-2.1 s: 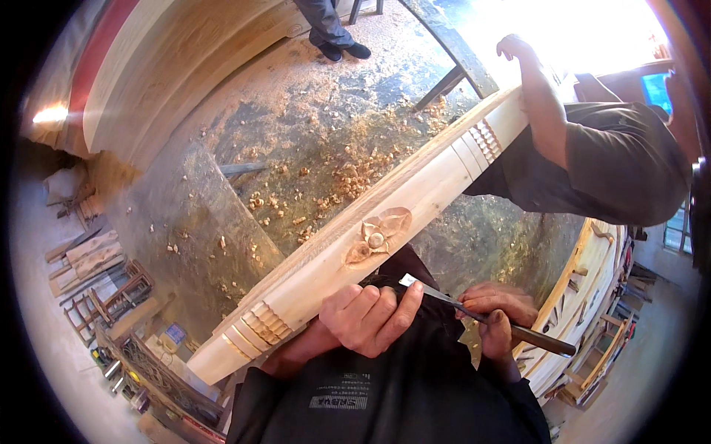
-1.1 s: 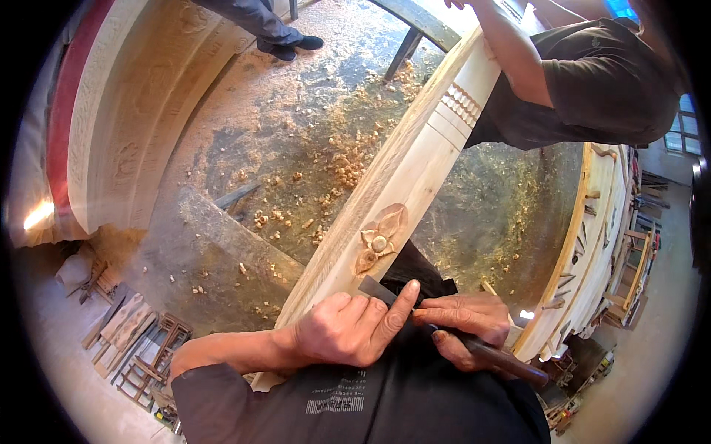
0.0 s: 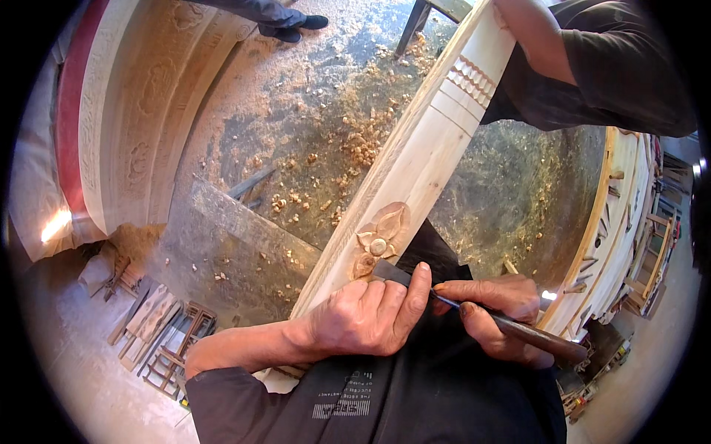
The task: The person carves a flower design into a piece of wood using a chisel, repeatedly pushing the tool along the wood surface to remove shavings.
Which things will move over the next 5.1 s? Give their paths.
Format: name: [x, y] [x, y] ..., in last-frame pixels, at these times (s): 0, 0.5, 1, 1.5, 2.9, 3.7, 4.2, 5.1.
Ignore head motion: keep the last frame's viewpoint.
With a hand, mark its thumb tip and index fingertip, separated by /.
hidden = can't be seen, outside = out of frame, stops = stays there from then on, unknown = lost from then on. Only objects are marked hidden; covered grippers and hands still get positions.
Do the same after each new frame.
wood-handled chisel: [478, 311] [481, 303] [476, 304] [464, 313] [472, 315] [474, 311] [464, 309] [463, 319]
left hand: [398, 295]/[418, 263] [398, 293]/[415, 261] [422, 295]/[415, 263] [402, 299]/[413, 274] [408, 298]/[420, 270] [422, 297]/[418, 267] [400, 296]/[412, 270] [399, 299]/[415, 272]

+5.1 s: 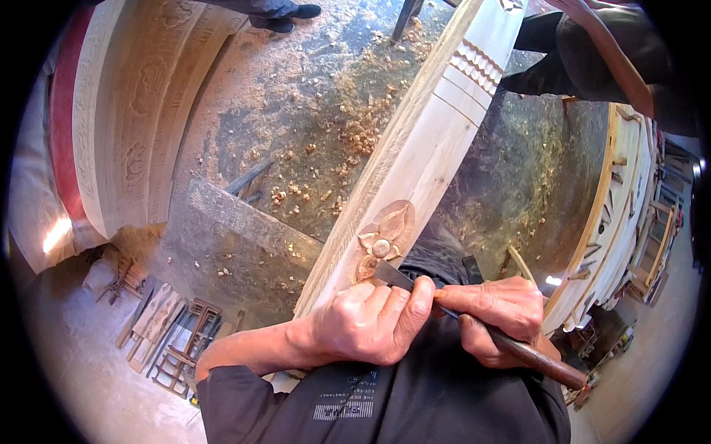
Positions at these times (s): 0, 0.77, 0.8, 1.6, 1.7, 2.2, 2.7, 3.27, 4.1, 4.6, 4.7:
wood-handled chisel: [471, 321] [467, 307] [465, 305] [471, 324] [471, 326] [467, 313] [465, 319] [472, 322] [473, 316] [456, 305] [456, 307]
left hand: [404, 300]/[420, 272] [402, 293]/[416, 269] [401, 292]/[415, 269] [421, 302]/[419, 274] [409, 302]/[420, 274] [403, 296]/[417, 272] [406, 304]/[423, 277] [409, 302]/[421, 274] [407, 298]/[421, 271] [398, 293]/[416, 267] [399, 298]/[417, 270]
right hand: [463, 314]/[440, 294] [456, 303]/[435, 286] [455, 303]/[434, 285] [459, 319]/[439, 296] [456, 317]/[438, 295] [457, 304]/[435, 289] [459, 322]/[441, 298] [459, 319]/[440, 298] [457, 305]/[438, 292] [450, 304]/[428, 288] [453, 310]/[430, 293]

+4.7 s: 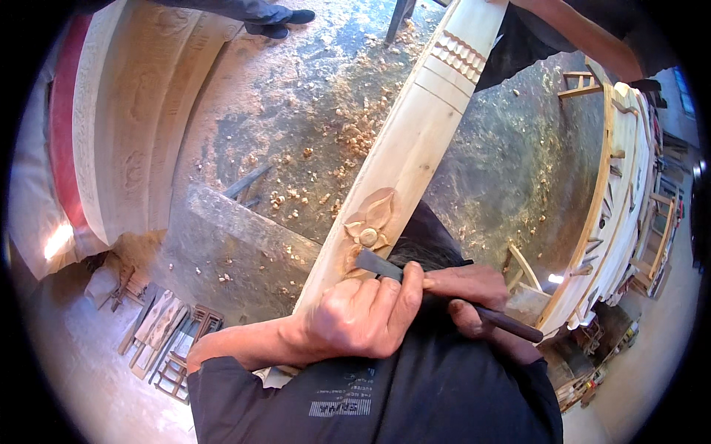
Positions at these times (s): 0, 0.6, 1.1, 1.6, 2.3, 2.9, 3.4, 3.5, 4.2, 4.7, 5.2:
wood-handled chisel: [450, 299] [463, 318] [463, 317] [467, 313] [450, 308] [457, 322] [459, 320] [460, 317] [459, 306] [401, 217] [218, 234]
left hand: [391, 291]/[409, 261] [399, 297]/[414, 269] [396, 294]/[412, 262] [399, 293]/[412, 263] [391, 291]/[404, 266] [398, 303]/[418, 275] [397, 293]/[410, 265] [397, 291]/[412, 265] [384, 291]/[408, 264] [353, 287]/[337, 267] [308, 291]/[313, 278]
right hand: [448, 303]/[423, 284] [451, 314]/[429, 292] [442, 309]/[426, 288] [447, 300]/[424, 283] [436, 299]/[419, 284] [446, 314]/[431, 295] [443, 309]/[423, 290] [444, 306]/[424, 289] [441, 321]/[437, 294] [316, 306]/[371, 259] [189, 331]/[238, 250]

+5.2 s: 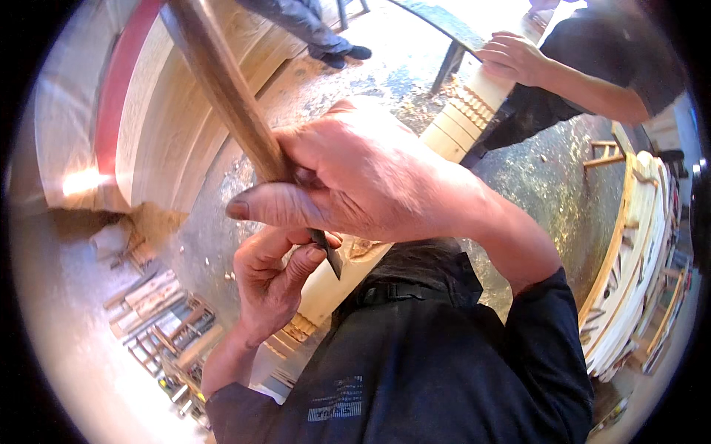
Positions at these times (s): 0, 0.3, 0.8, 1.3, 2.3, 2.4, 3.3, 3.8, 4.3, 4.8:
wood-handled chisel: [278, 175] [264, 173] [254, 185] [261, 198] [279, 182] [281, 181] [272, 177] [277, 172] [281, 168] [284, 169]
left hand: [321, 247]/[328, 242] [318, 224]/[316, 223] [341, 223]/[337, 222] [340, 224]/[336, 223] [347, 218]/[340, 221] [346, 218]/[340, 221] [345, 222]/[340, 218] [344, 218]/[339, 218] [345, 214]/[339, 215] [344, 220]/[339, 221]
right hand: [243, 209]/[289, 186] [205, 120]/[222, 179] [200, 144]/[237, 205] [195, 141]/[258, 212] [226, 103]/[258, 182] [227, 101]/[259, 179] [216, 106]/[269, 195] [229, 95]/[266, 178] [236, 97]/[264, 167] [243, 101]/[264, 164]

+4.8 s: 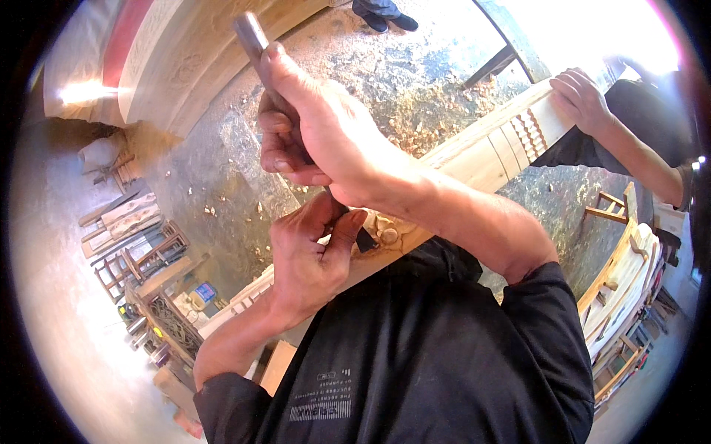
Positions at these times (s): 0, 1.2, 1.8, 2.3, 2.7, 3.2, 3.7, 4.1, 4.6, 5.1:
wood-handled chisel: [302, 139] [306, 141] [306, 139] [297, 145] [293, 146] [297, 144] [267, 169] [303, 152] [445, 174] [301, 162]
left hand: [355, 211]/[348, 211] [361, 216]/[354, 205] [359, 212]/[353, 207] [360, 212]/[353, 203] [357, 217]/[353, 209] [359, 217]/[354, 215] [345, 216]/[342, 210] [356, 216]/[353, 207] [361, 225]/[355, 215] [358, 224]/[347, 206]
right hand: [273, 41]/[279, 129] [271, 29]/[283, 145] [266, 30]/[284, 142] [259, 35]/[284, 157] [259, 44]/[279, 161] [264, 56]/[284, 153] [189, 78]/[246, 194] [231, 33]/[268, 167] [528, 114]/[410, 183] [223, 17]/[241, 144]

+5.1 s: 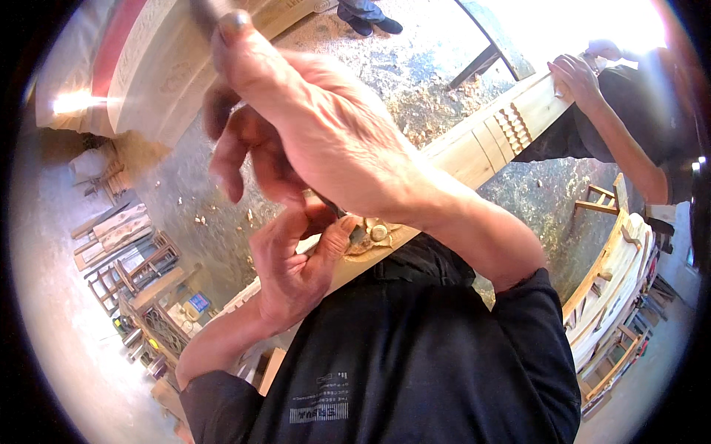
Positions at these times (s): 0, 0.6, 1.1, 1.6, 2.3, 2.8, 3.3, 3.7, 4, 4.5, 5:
wood-handled chisel: [289, 161] [262, 175] [258, 177] [257, 176] [257, 179] [290, 144] [379, 125] [383, 122] [386, 122] [378, 120] [374, 120]
left hand: [347, 223]/[336, 205] [343, 217]/[334, 209] [344, 215]/[339, 203] [343, 214]/[335, 201] [343, 215]/[334, 205] [346, 216]/[338, 212] [365, 211]/[362, 196] [366, 206]/[366, 195] [370, 209]/[366, 195] [366, 206]/[364, 198] [365, 205]/[364, 195]
right hand: [215, 23]/[231, 144] [174, 66]/[224, 171] [171, 86]/[212, 172] [177, 89]/[219, 170] [179, 100]/[219, 173] outside/[249, 115] outside/[366, 92] outside/[369, 73] [424, 1]/[376, 75] [413, 1]/[367, 71] [399, 5]/[361, 68]

